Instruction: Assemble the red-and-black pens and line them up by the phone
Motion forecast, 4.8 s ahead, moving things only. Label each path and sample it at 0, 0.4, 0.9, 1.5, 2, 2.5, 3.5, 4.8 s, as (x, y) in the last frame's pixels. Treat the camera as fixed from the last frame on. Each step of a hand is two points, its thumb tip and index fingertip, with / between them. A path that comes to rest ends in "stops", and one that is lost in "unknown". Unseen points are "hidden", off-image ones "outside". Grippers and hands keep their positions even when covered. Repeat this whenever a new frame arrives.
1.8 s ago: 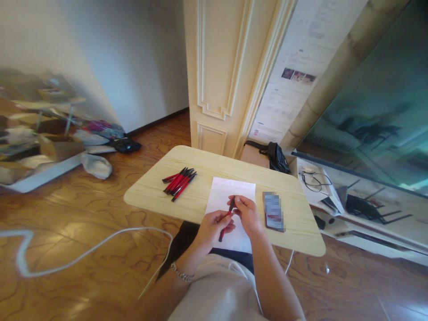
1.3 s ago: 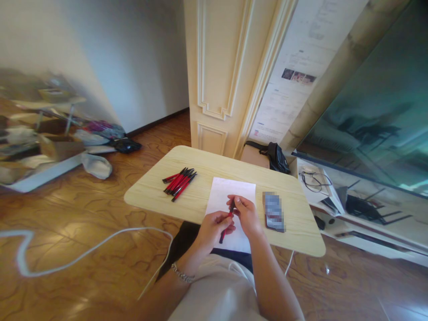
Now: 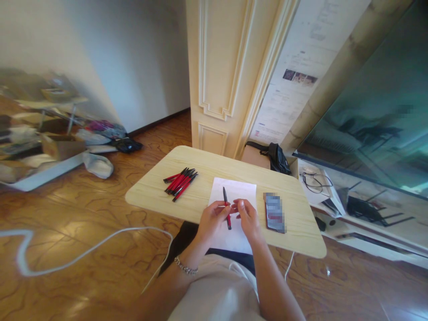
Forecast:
red-and-black pen: (227, 208) (229, 206) (254, 205) (256, 206) (257, 199) (255, 200) (252, 200) (258, 199)
right hand: (240, 203)/(234, 202) (250, 202)/(246, 201) (269, 190)/(263, 197) (271, 190)/(266, 195) (274, 189)/(262, 194) unknown

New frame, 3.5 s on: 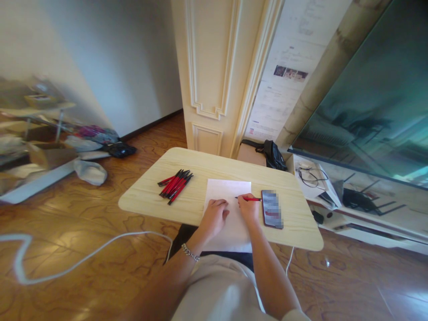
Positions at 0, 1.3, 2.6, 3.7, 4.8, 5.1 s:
red-and-black pen: (248, 199) (254, 197) (245, 198) (260, 176) (259, 179) (258, 179)
left hand: (227, 211)/(231, 205) (226, 210)/(230, 205) (236, 205)/(236, 198) (234, 199)/(234, 193) (219, 198)/(219, 194) (207, 195)/(208, 191)
right hand: (241, 198)/(241, 199) (269, 188)/(256, 197) (255, 192)/(251, 192) (260, 178)/(260, 180) stops

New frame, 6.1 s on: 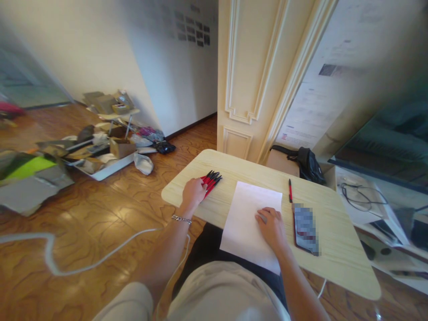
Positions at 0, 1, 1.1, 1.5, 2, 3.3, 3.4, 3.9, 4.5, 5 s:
red-and-black pen (barrel): hidden (251, 217) (252, 220) (254, 231) (253, 227) (254, 217) (254, 219) (252, 220) (254, 223) (253, 226)
left hand: (207, 184)/(204, 186) (254, 222)/(251, 218) (256, 224)/(253, 219) (257, 220)/(257, 228) (256, 220)/(256, 231) (258, 214)/(250, 217) (255, 213)/(248, 217) (247, 217)/(242, 222) (258, 216)/(261, 220) (260, 218)/(258, 221)
right hand: (260, 216)/(257, 211) (261, 199)/(258, 201) (260, 198)/(256, 202) (257, 201)/(252, 207) (262, 201)/(253, 201) (272, 209)/(266, 209) (273, 209)/(268, 209) (259, 202)/(265, 208) (262, 197)/(258, 203) (262, 198)/(257, 202)

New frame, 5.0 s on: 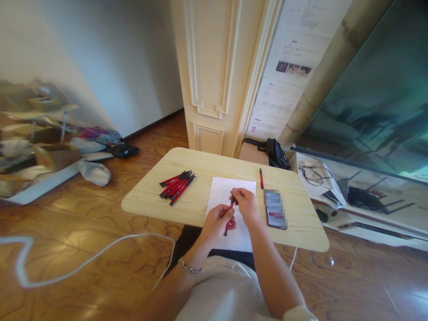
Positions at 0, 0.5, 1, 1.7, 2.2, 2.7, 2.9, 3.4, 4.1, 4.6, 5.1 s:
red-and-black pen (barrel): (229, 218) (229, 219) (229, 219) (229, 220) (228, 221) (227, 221) (228, 221) (228, 221) (224, 227) (215, 228) (213, 227)
black pen tip section: hidden hidden hidden hidden hidden hidden hidden hidden (231, 195) (224, 200) (223, 202)
thin pen refill: hidden hidden hidden hidden hidden hidden hidden hidden (229, 205) (218, 203) (216, 201)
left hand: (234, 209)/(233, 213) (235, 211)/(233, 213) (234, 211)/(234, 214) (235, 213)/(234, 214) (235, 213)/(235, 212) (234, 212)/(234, 210) (234, 212)/(233, 210) (235, 213)/(233, 210) (231, 216)/(231, 210) (221, 216)/(221, 211) (219, 214)/(220, 209)
right hand: (234, 190)/(231, 195) (235, 191)/(232, 194) (237, 190)/(231, 193) (234, 192)/(232, 193) (235, 192)/(232, 192) (236, 192)/(230, 192) (233, 193)/(231, 194) (232, 193)/(231, 195) (232, 186)/(229, 187) (223, 193)/(225, 191) (219, 195)/(224, 195)

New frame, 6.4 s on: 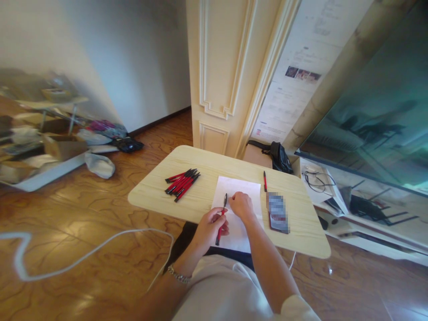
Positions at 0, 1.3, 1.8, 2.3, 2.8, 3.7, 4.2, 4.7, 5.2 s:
red-and-black pen (barrel): (220, 228) (223, 229) (227, 227) (233, 226) (231, 227) (231, 221) (237, 219) (247, 205) (247, 205)
left hand: (228, 216)/(227, 211) (231, 217)/(230, 211) (233, 213)/(229, 215) (238, 213)/(233, 217) (235, 216)/(229, 216) (236, 213)/(234, 214) (237, 211)/(237, 206) (234, 219)/(234, 215) (228, 221)/(229, 220)
right hand: (231, 198)/(233, 201) (233, 197)/(235, 200) (231, 206)/(228, 211) (234, 210)/(231, 213) (241, 196)/(241, 204) (245, 199)/(241, 197) (238, 215)/(239, 214) (247, 203)/(246, 203) (252, 206)/(250, 207)

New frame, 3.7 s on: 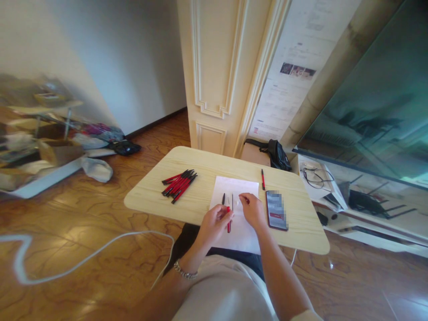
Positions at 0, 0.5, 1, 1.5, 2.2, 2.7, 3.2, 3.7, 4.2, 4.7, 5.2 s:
red-and-black pen (barrel): (229, 221) (234, 218) (245, 205) (245, 204) (245, 204) (245, 204) (246, 205) (247, 202) (238, 209) (226, 214) (226, 214)
left hand: (233, 213)/(231, 214) (234, 211)/(234, 206) (232, 218)/(232, 215) (226, 221)/(227, 220) (225, 219)/(227, 219) (234, 224)/(235, 224) (235, 226)/(237, 228) (234, 221)/(235, 223) (233, 214)/(236, 213) (228, 213)/(231, 217) (228, 214)/(231, 218)
right hand: (242, 198)/(239, 197) (235, 214)/(237, 213) (245, 202)/(244, 202) (249, 205)/(248, 206) (247, 220)/(249, 217) (249, 197)/(248, 199) (242, 193)/(248, 196) (246, 189)/(247, 195) (236, 206)/(232, 206) (242, 196)/(239, 196) (240, 200)/(239, 201)

